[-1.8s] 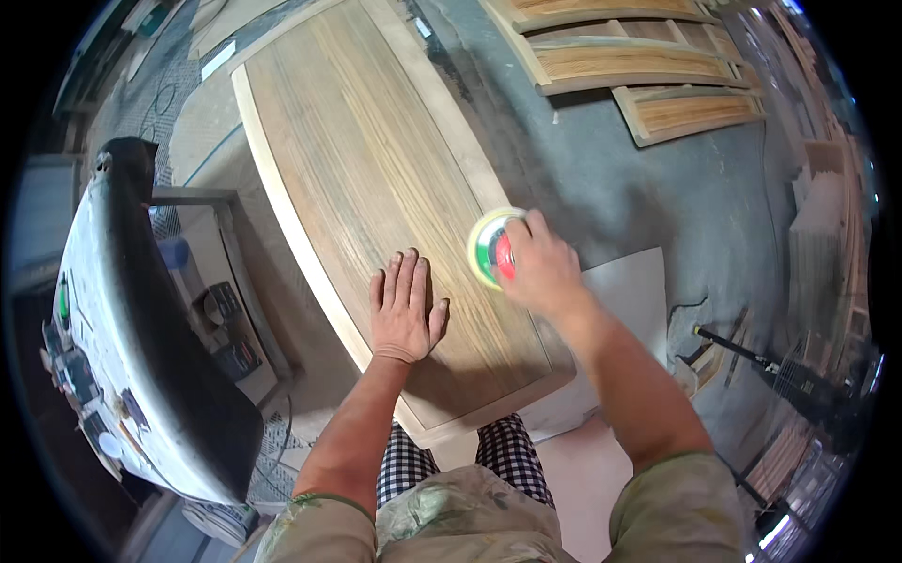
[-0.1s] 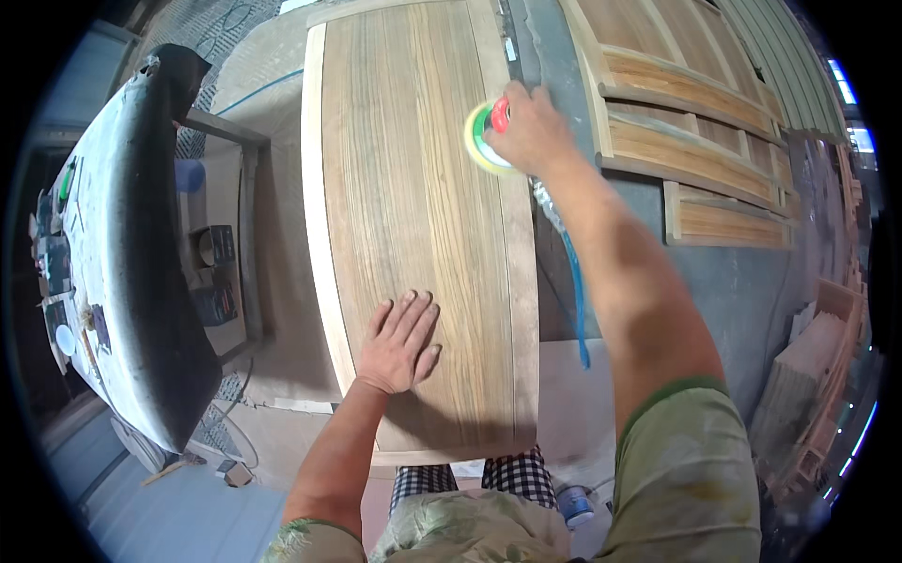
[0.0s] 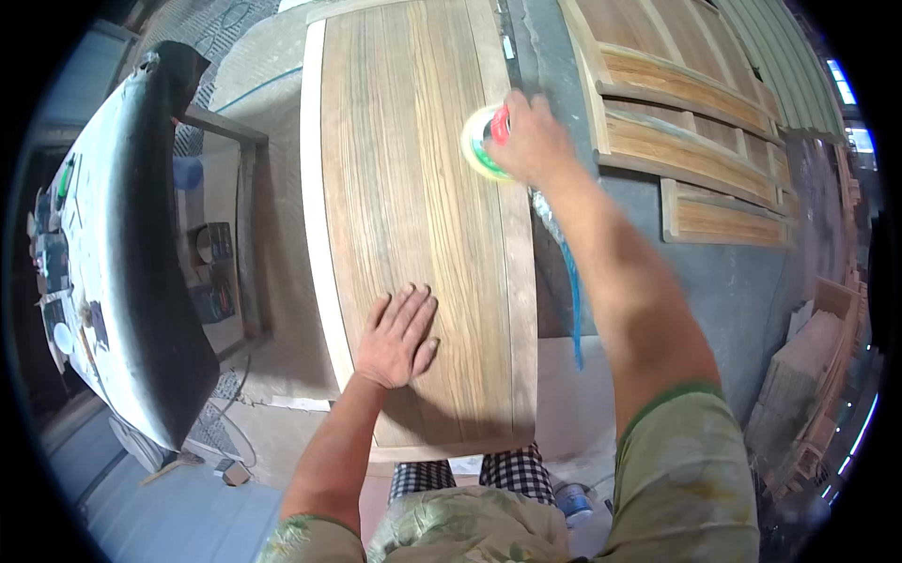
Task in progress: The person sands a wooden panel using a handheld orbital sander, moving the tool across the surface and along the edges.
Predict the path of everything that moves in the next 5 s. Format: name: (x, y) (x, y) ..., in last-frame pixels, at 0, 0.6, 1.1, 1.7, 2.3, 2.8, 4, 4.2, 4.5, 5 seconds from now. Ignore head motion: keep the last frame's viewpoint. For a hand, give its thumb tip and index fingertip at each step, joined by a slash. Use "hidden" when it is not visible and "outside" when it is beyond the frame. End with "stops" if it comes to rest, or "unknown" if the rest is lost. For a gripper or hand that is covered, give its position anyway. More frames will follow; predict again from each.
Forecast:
red orbital sander with green and yellow pad: (495, 138) (498, 208) (502, 251) (519, 426) (484, 427) (454, 443) (405, 462) (458, 456) (494, 444) (510, 434)
blue air hose: (575, 296) (585, 342) (561, 387) hidden hidden (495, 462) (455, 452) (394, 467) hidden hidden
left hand: (430, 341)/(427, 299) (431, 343)/(428, 304) (426, 336)/(425, 295) (430, 309)/(426, 273) (448, 326)/(450, 286) (441, 324)/(449, 282) (454, 332)/(466, 288) (450, 330)/(460, 286) (440, 322)/(451, 279) (440, 321)/(451, 277)
right hand: (493, 151)/(509, 113) (500, 223)/(510, 179) (501, 266)/(517, 226) (513, 438)/(536, 415) (475, 439)/(505, 424) (449, 449)/(486, 434) (389, 460)/(424, 467) (457, 457)/(472, 454) (484, 444)/(519, 448) (490, 439)/(531, 436)

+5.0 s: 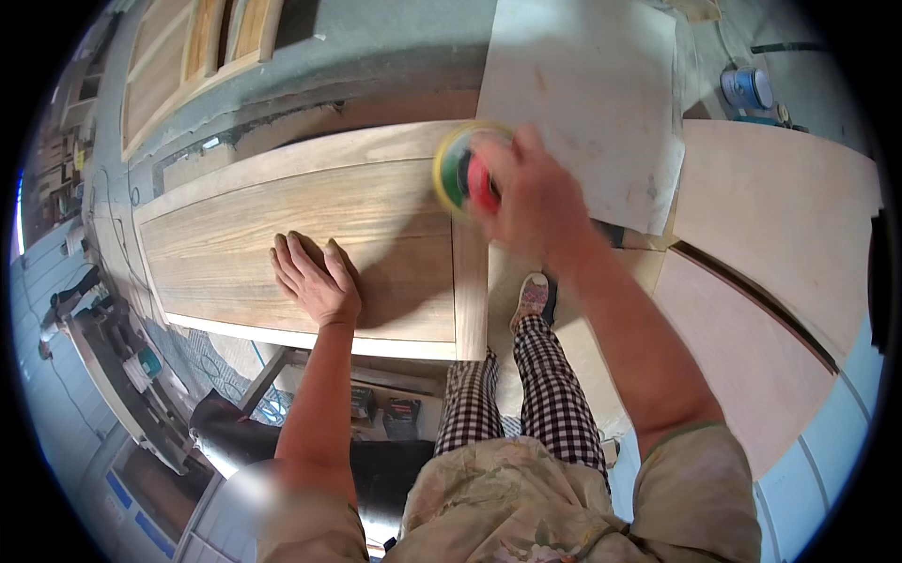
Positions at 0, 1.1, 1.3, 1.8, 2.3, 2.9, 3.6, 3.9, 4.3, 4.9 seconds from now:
red orbital sander with green and yellow pad: (475, 176) (535, 314) (480, 342) (446, 230) (409, 332) (418, 360) (474, 350) (461, 359) (413, 355) (350, 328)
blue air hose: hidden hidden (584, 355) hidden hidden (498, 373) (497, 335) (546, 366) (527, 370) hidden
left hand: (330, 246)/(290, 233) (368, 209)/(320, 196) (370, 214)/(319, 199) (397, 308)/(358, 269) (454, 338)/(392, 331) (436, 356)/(400, 368) (500, 348)/(455, 355) (482, 359)/(442, 371) (425, 354)/(399, 362) (371, 328)/(339, 333)
right hand: (481, 208)/(489, 143) (519, 332)/(520, 306) (493, 342)/(491, 323) (440, 234)/(444, 197) (398, 255)/(389, 239) (402, 176)/(368, 148) (389, 168)/(354, 139) (384, 175)/(350, 143) (390, 165)/(354, 138) (303, 214)/(263, 201)

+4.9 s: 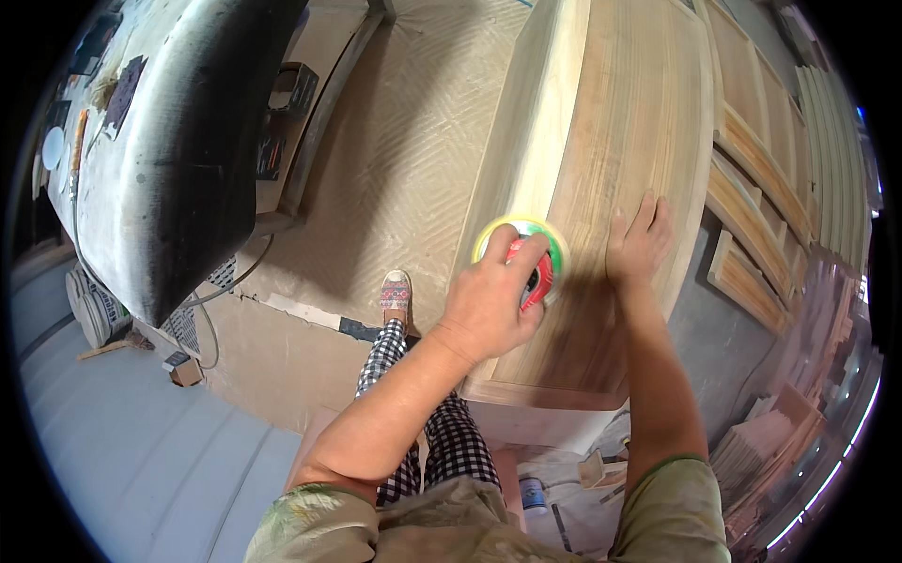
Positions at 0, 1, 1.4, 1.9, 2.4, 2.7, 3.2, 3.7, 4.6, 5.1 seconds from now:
red orbital sander with green and yellow pad: (523, 265) (513, 87) (556, 68) (573, 29) outside (580, 65) (531, 62) (502, 235) (475, 396) (448, 379)
blue air hose: hidden (512, 284) (506, 285) (558, 229) (533, 113) (510, 203) (508, 235) (485, 395) (470, 455) (463, 480)
left hand: (520, 297)/(516, 240) (522, 92)/(500, 65) (564, 86)/(554, 40) (575, 34)/outside outside (574, 80)/(586, 46) (537, 74)/(520, 41) (496, 252)/(472, 194) (472, 415)/(471, 378) (453, 401)/(437, 357)
right hand: (611, 217)/(646, 193) (601, 225)/(639, 195) (593, 225)/(633, 197) (586, 235)/(627, 205) (587, 242)/(625, 214) (585, 238)/(625, 214) (589, 233)/(630, 201) (599, 200)/(637, 174) (603, 305)/(633, 277) (620, 302)/(645, 273)

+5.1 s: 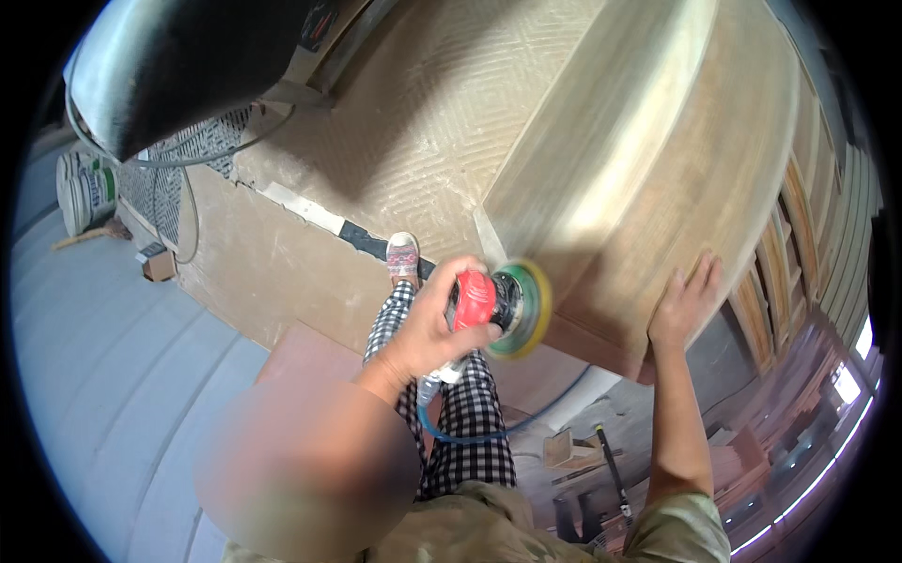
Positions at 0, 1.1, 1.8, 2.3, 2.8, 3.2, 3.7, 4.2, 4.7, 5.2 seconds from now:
red orbital sander with green and yellow pad: (495, 304) (460, 226) (494, 294) (612, 286) (596, 284) (613, 245) (616, 255) (630, 276) (656, 300) (676, 328)
blue air hose: (486, 438) (468, 339) (506, 397) (561, 420) (664, 401) (631, 417) hidden hidden hidden (635, 415)
left hand: (495, 334)/(487, 273) (462, 226)/(456, 216) (492, 316)/(485, 261) (627, 306)/(631, 271) (493, 278)/(488, 249) (498, 272)/(495, 240) (508, 267)/(504, 239) stops
right hand: (677, 273)/(707, 252) (694, 289)/(732, 267) (665, 274)/(697, 253) (573, 363)/(637, 288) (587, 305)/(590, 268) (621, 259)/(617, 219) (593, 279)/(610, 242) (600, 297)/(621, 269) (625, 317)/(647, 294) (656, 336)/(683, 320)

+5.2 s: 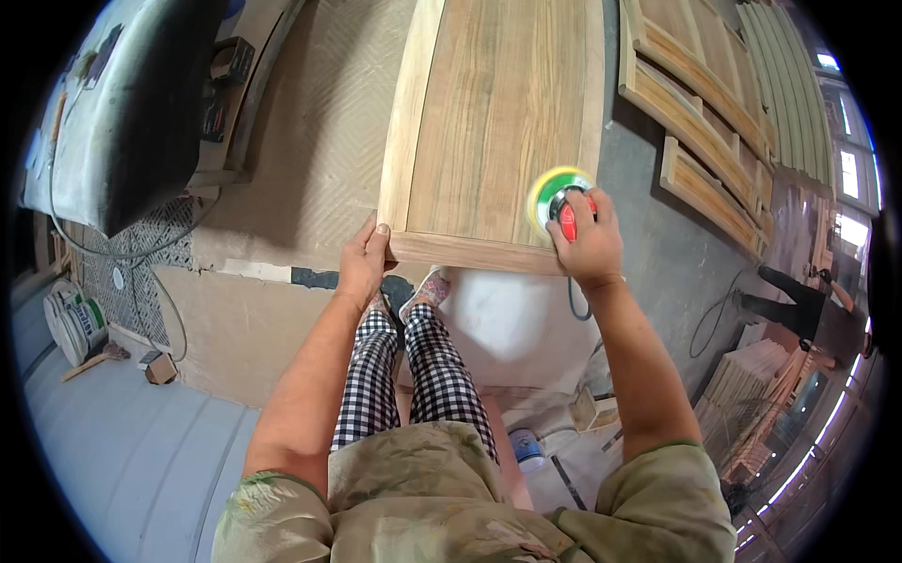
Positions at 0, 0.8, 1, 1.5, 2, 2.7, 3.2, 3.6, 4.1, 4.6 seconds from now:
red orbital sander with green and yellow pad: (565, 208) (458, 197) (473, 192) (477, 91) (513, 93) (541, 189) (529, 132) (493, 210) (497, 205) (503, 184)
blue air hose: (575, 310) (576, 279) (576, 270) (576, 248) (588, 229) hidden hidden hidden hidden (488, 315)
left hand: (382, 225)/(382, 212) (382, 228)/(383, 215) (387, 227)/(390, 214) (392, 238)/(389, 225) (393, 241)/(387, 227) (381, 241)/(376, 229) (382, 246)/(375, 235) (384, 244)/(377, 231) (391, 237)/(383, 232) (505, 239)/(492, 160)
right hand: (554, 227)/(563, 196) (460, 220)/(456, 179) (466, 224)/(458, 183) (468, 113)/(466, 78) (511, 122)/(510, 91) (535, 211)/(533, 182) (513, 163)/(510, 137) (498, 233)/(489, 201) (497, 234)/(493, 197) (513, 180)/(512, 170)

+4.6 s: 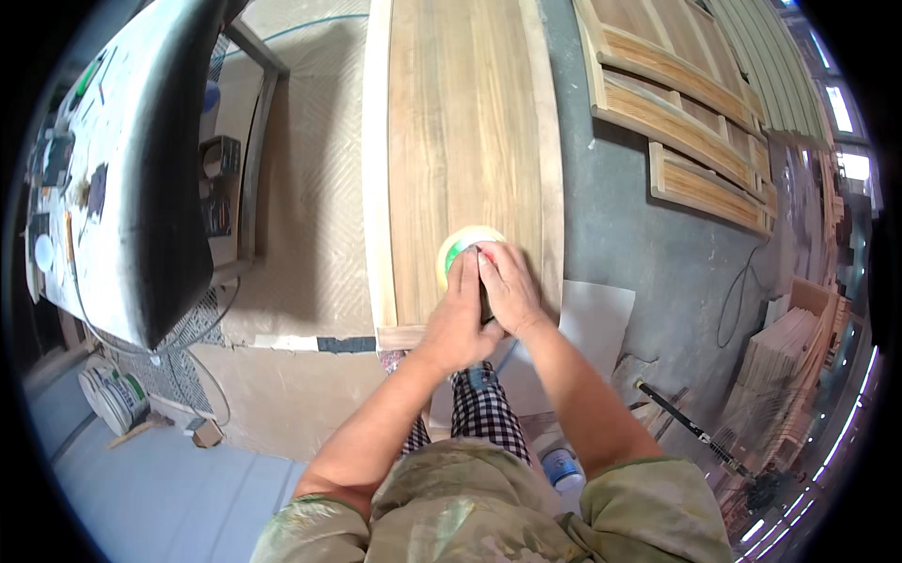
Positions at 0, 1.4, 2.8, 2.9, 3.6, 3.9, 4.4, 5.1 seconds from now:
red orbital sander with green and yellow pad: (474, 263) (511, 38) (425, 227) (418, 183) (400, 83) (407, 99) (437, 158) (400, 52)
blue air hose: (476, 380) (453, 208) (373, 272) (371, 273) (357, 200) (348, 212) (341, 284) (443, 279)
left hand: (483, 312)/(457, 246) (512, 52)/(512, 25) (423, 239)/(420, 196) (420, 231)/(417, 187) (408, 114)/(413, 69) (413, 125)/(421, 84) (438, 183)/(438, 137) (401, 65)/(401, 28)
right hand: (482, 258)/(483, 244) (534, 222)/(538, 226) (544, 226)/(540, 234) (543, 227)/(540, 235) (544, 218)/(540, 230) (549, 230)/(548, 239) (318, 295)/(336, 283) (533, 249)/(553, 236)

